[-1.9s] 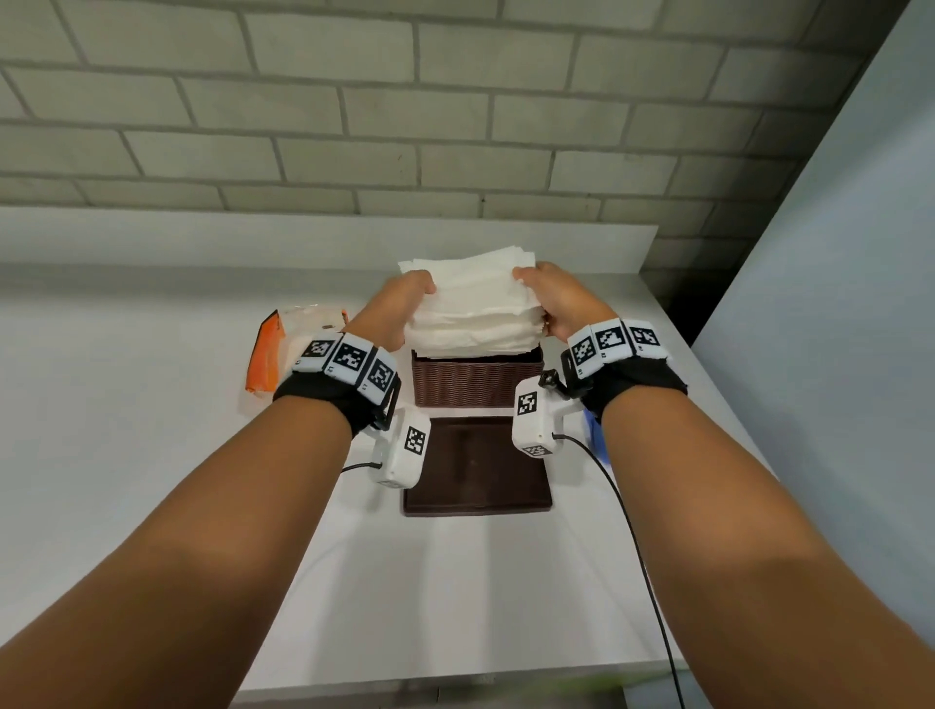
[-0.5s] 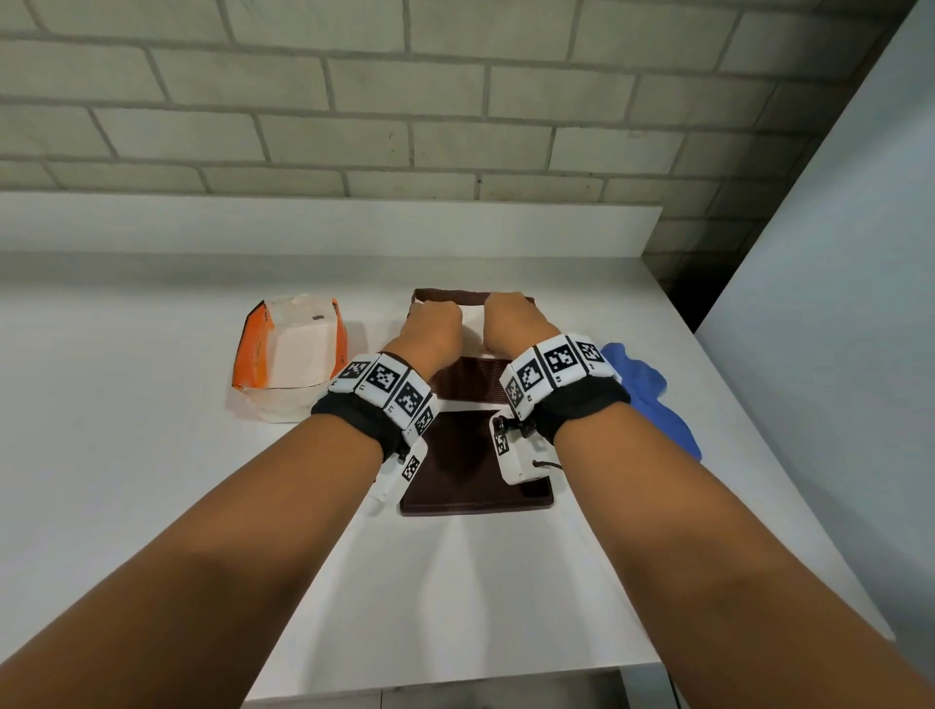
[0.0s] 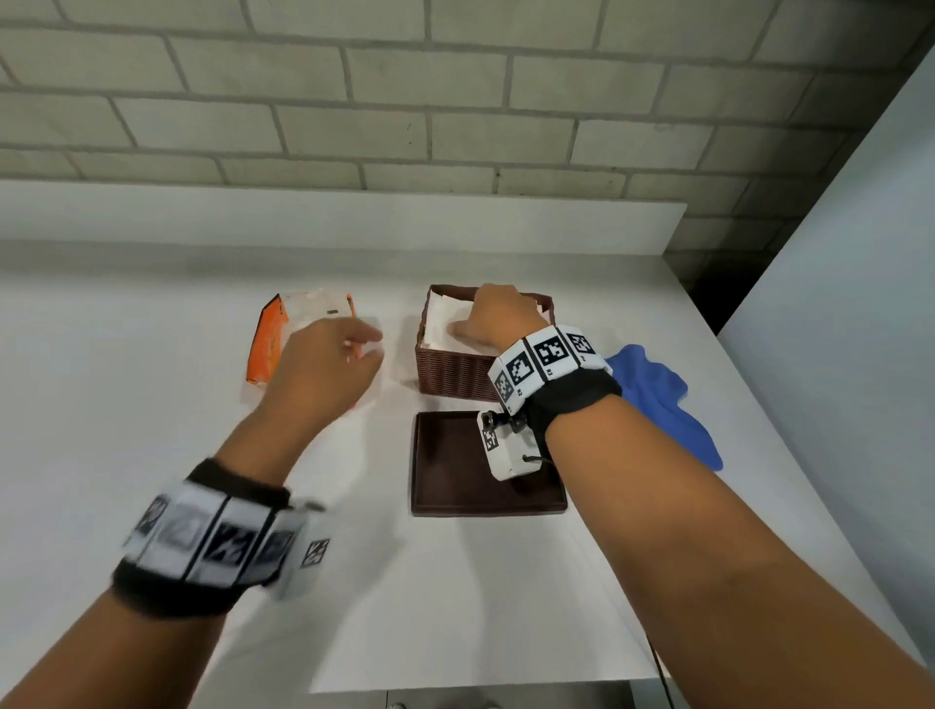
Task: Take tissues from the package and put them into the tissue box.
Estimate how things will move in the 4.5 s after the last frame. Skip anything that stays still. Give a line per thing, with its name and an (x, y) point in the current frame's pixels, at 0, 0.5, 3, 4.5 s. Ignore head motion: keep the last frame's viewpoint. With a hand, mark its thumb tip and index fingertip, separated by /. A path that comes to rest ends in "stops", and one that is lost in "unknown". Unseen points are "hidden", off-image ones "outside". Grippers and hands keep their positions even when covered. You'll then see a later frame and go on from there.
thick stack of white tissues: (470, 323) hidden (387, 336) (387, 336)
stack of white tissues: (298, 326) (298, 326) hidden (322, 255)
orange and clear tissue package: (295, 336) (295, 336) (295, 336) (336, 375)

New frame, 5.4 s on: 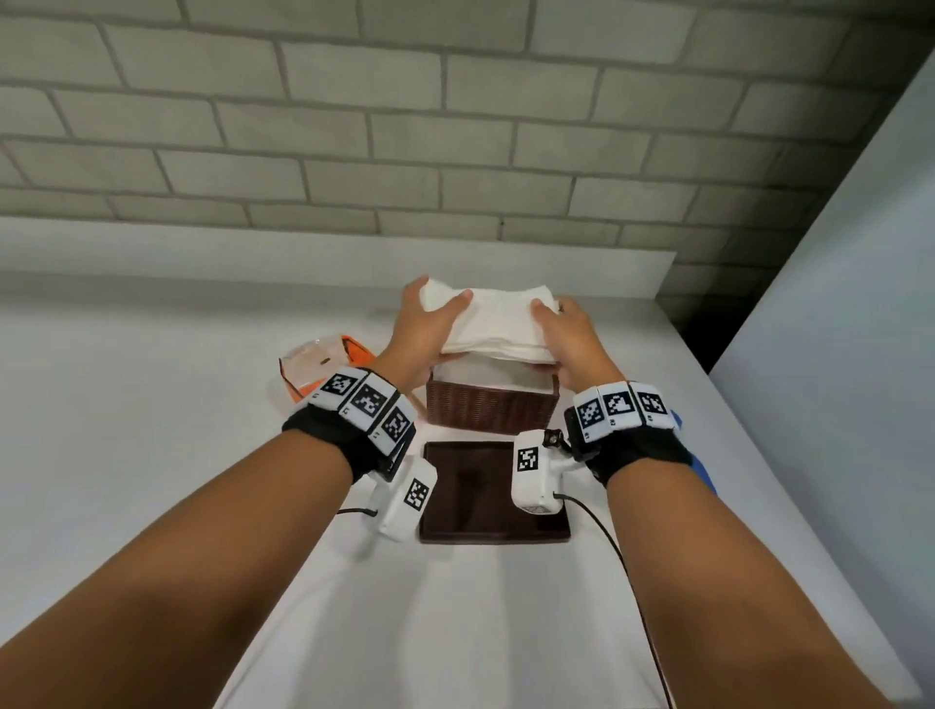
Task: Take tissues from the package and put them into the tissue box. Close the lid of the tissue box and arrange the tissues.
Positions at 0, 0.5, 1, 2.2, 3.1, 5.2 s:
stack of white tissues: (494, 322) (501, 348) (488, 356) hidden hidden (497, 381)
dark brown box lid: (494, 493) (494, 493) (494, 493) (494, 493) (494, 493) (499, 337)
left hand: (467, 289)/(437, 280) (458, 343)/(453, 334) (473, 336)/(464, 304) unknown
right hand: (528, 301)/(535, 301) (543, 344)/(551, 310) (520, 346)/(523, 308) unknown

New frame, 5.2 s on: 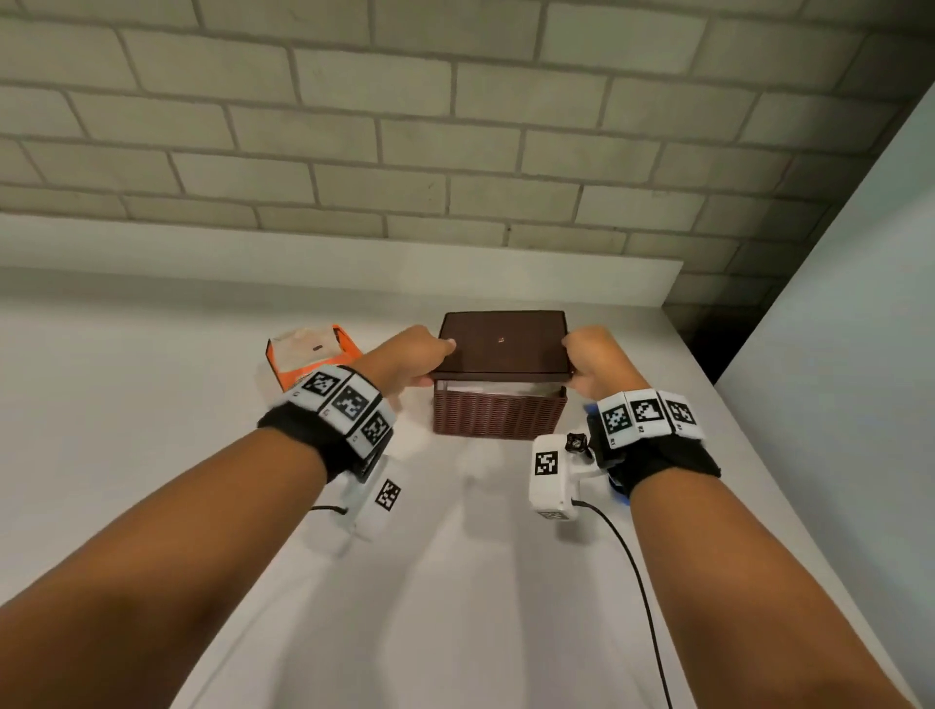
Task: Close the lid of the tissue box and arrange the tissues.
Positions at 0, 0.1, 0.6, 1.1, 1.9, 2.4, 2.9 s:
dark brown box lid: (503, 344) (502, 349) (499, 357) (497, 359) (497, 364) (498, 361) (506, 364)
brown woven tissue box: (500, 402) (500, 402) (500, 402) (500, 402) (500, 402) (501, 398) (517, 342)
left hand: (453, 341)/(449, 358) (447, 348)/(442, 362) (446, 349)/(434, 358) (469, 323)/(457, 299) (479, 343)/(466, 314) (441, 311)/(460, 354) (436, 272)/(481, 324)
right hand: (560, 343)/(556, 336) (564, 348)/(561, 346) (565, 359)/(562, 365) (537, 333)/(552, 311) (521, 343)/(535, 322) (566, 333)/(555, 361) (597, 298)/(565, 337)

